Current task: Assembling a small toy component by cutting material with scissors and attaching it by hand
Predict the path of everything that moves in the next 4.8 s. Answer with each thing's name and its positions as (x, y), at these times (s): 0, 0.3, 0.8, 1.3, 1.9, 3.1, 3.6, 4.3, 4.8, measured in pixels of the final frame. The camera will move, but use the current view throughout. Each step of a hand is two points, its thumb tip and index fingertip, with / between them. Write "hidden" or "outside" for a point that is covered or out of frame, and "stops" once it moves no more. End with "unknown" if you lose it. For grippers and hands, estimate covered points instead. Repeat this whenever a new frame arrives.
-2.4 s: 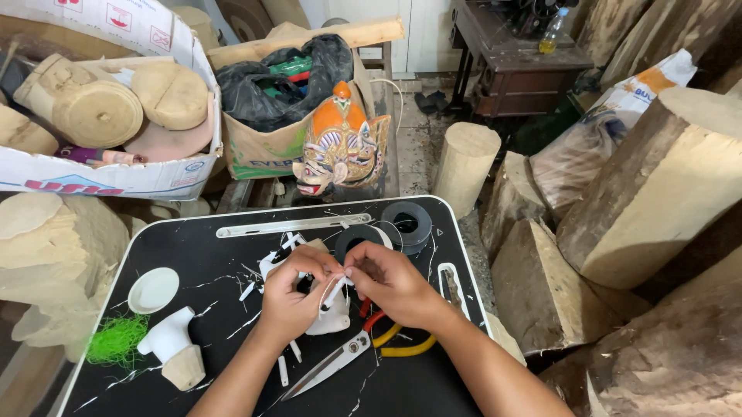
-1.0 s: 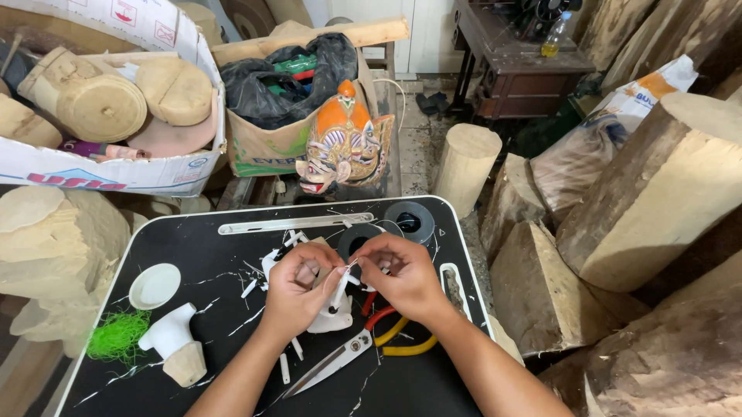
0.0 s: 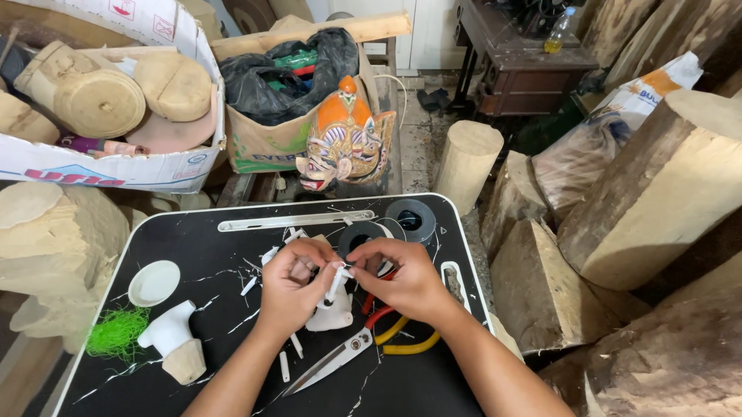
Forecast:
white jointed puppet arm: (336, 286) (329, 281) (327, 274) (330, 270) (324, 263) (346, 283) (347, 273) (355, 271) (329, 267)
thin white string: (344, 265) (328, 259) (324, 254) (321, 254) (313, 243) (328, 259) (333, 264) (343, 260) (321, 250)
left hand: (339, 263)/(325, 265) (332, 260)/(317, 262) (325, 255)/(306, 252) (321, 256)/(301, 249) (314, 246)/(292, 239) (322, 259)/(299, 243) (334, 267)/(311, 259) (331, 271)/(312, 268) (313, 250)/(293, 245)
right hand: (353, 274)/(350, 261) (353, 275)/(350, 264) (353, 275)/(347, 268) (355, 257)/(347, 250) (349, 263)/(347, 258) (357, 251)/(355, 245) (360, 245)/(355, 240) (364, 243)/(358, 240) (356, 250)/(350, 248)

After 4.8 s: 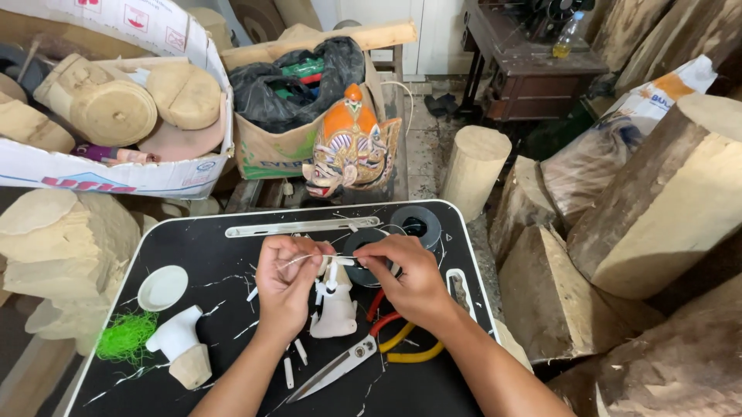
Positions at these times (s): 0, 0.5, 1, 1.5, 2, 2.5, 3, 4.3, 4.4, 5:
white jointed puppet arm: (334, 273) (327, 275) (326, 274) (336, 277) (333, 276) (329, 276) (329, 272) (296, 266) (296, 265) (289, 267)
thin white string: (326, 256) (318, 252) (322, 256) (344, 253) (350, 255) (351, 266) (352, 265) (343, 242) (341, 240) (337, 237)
left hand: (318, 256)/(298, 251) (314, 250)/(290, 250) (318, 253)/(289, 236) (353, 276)/(341, 255) (352, 277)/(345, 261) (349, 277)/(338, 261) (346, 274)/(340, 263) (312, 243)/(316, 253) (311, 243)/(314, 251) (305, 243)/(307, 250)
right hand: (361, 256)/(355, 254) (355, 269)/(350, 269) (354, 267)/(347, 262) (365, 261)/(358, 257) (366, 257)/(359, 253) (373, 281)/(345, 249) (361, 269)/(352, 262) (376, 277)/(361, 259) (389, 321)/(361, 314) (413, 333)/(381, 314)

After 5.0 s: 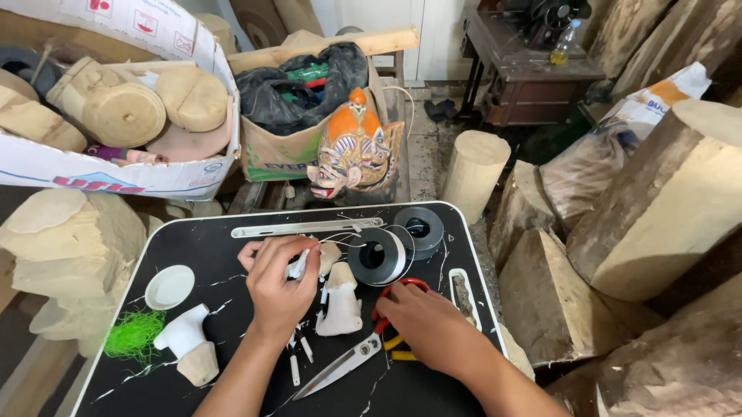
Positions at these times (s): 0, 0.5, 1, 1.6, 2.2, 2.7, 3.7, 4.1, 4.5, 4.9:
scissors with red and yellow handles: (370, 345) (371, 349) (374, 350) (391, 381) (378, 278) (391, 272) (383, 280) stops
thin white string: (344, 237) (344, 238) (345, 236) (345, 237) (341, 234) (339, 230) (334, 224) (335, 223) (335, 228) (307, 216)
left hand: (313, 243)/(314, 249) (315, 244)/(318, 250) (314, 242)/(315, 248) (315, 242)/(317, 249) (306, 236)/(306, 241) (297, 233)/(298, 236) (306, 238)/(307, 240) stops
right hand: (417, 334)/(385, 315) (425, 335)/(399, 320) (431, 351)/(407, 328) (448, 373)/(410, 337) (400, 319)/(369, 254) (417, 295)/(382, 266) (391, 298)/(377, 272) (384, 299)/(390, 287) stops

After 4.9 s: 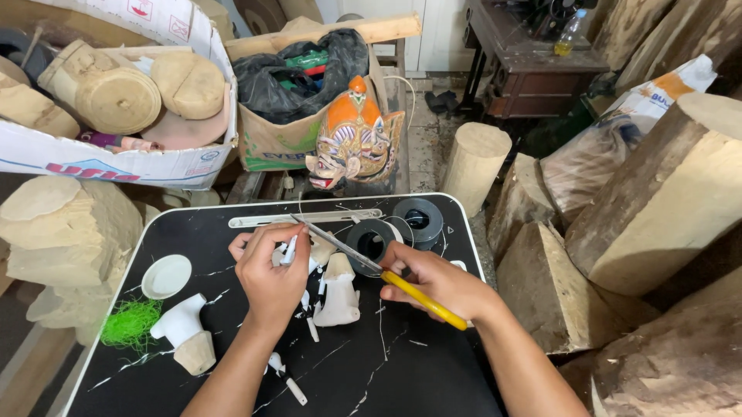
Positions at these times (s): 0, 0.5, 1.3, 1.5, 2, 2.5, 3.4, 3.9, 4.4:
scissors with red and yellow handles: (380, 270) (380, 266) (380, 257) (381, 261) (376, 270) (376, 296) (376, 341) stops
white jointed puppet arm: (289, 251) (287, 251) (297, 245) (288, 243) (288, 242) (281, 235) (312, 249) (330, 254) (343, 258)
left hand: (303, 225)/(305, 231) (305, 227)/(303, 229) (319, 234)/(303, 236) (310, 230)/(292, 231) (308, 229)/(289, 225) (301, 225)/(279, 217) (335, 244)/(315, 235) (350, 255)/(338, 233) (354, 264)/(346, 242)
right hand: (383, 285)/(389, 276) (389, 294)/(387, 286) (378, 295)/(383, 259) (376, 291)/(378, 268) (373, 299)/(374, 271) (379, 321)/(368, 289) (417, 336)/(381, 326) (366, 261)/(365, 244) (356, 260)/(355, 249)

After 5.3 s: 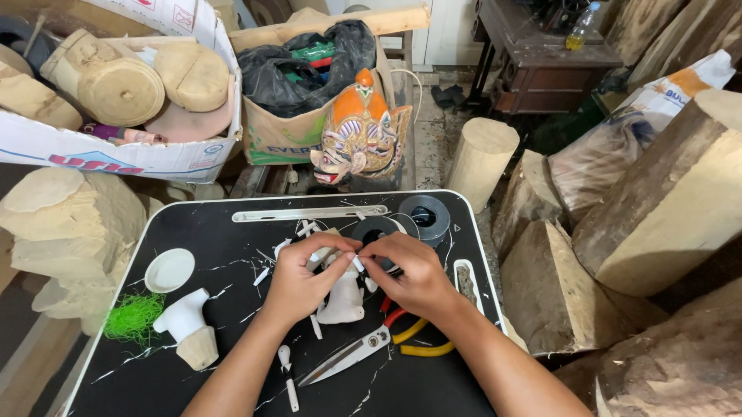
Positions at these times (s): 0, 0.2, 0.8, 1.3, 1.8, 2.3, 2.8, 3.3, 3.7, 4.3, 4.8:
white jointed puppet arm: (355, 261) (355, 259) (352, 264) (354, 259) (355, 251) (353, 252) (367, 261) (361, 260) (360, 258) (372, 272) (382, 287)
left hand: (354, 254)/(354, 249) (351, 251)/(353, 249) (348, 251)/(348, 260) (351, 250)/(351, 251) (362, 262)/(357, 235) (360, 253)/(359, 245) (353, 249)/(362, 260) (349, 253)/(359, 266) (346, 261)/(362, 260) (354, 260)/(362, 268) (359, 263)/(365, 268)
right hand: (363, 254)/(359, 250) (363, 256)/(361, 248) (359, 260)/(361, 259) (361, 259)/(362, 248) (363, 256)/(368, 236) (367, 258)/(368, 242) (368, 271)/(371, 258) (364, 267)/(367, 261) (363, 266)/(365, 256) (366, 264)/(365, 256) (380, 267)/(367, 265)

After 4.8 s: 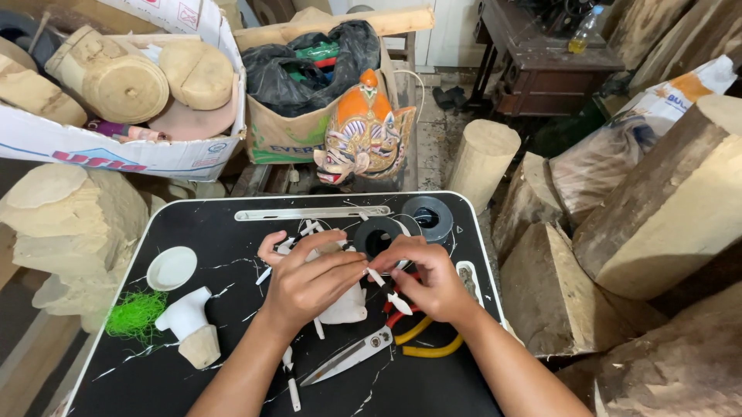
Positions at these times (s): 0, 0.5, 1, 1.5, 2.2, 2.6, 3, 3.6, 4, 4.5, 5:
white jointed puppet arm: (386, 288) (391, 288) (389, 274) (392, 251) (400, 236) (432, 225) (429, 222) (419, 223) stops
white puppet torso with wooden base: (345, 300) (345, 300) (345, 300) (345, 300) (345, 300) (345, 300) (360, 304) (368, 306) (364, 285) (364, 261) (367, 250)
left hand: (364, 265)/(370, 270) (365, 269)/(369, 271) (366, 273)/(370, 270) (370, 273)/(372, 266) (325, 252)/(357, 264) (331, 268)/(361, 276) (328, 298)/(364, 284) (348, 304)/(372, 280) (365, 298)/(363, 260) (367, 270)/(364, 236) (358, 269)/(346, 209)
right hand: (385, 269)/(372, 267) (369, 278)/(371, 269) (367, 275)/(369, 266) (374, 263)/(376, 258) (391, 243)/(389, 238) (427, 229)/(423, 222) (425, 224)/(421, 220) (414, 229)/(411, 223) (413, 229)/(410, 224) (418, 226)/(413, 221) (412, 229)/(409, 224)

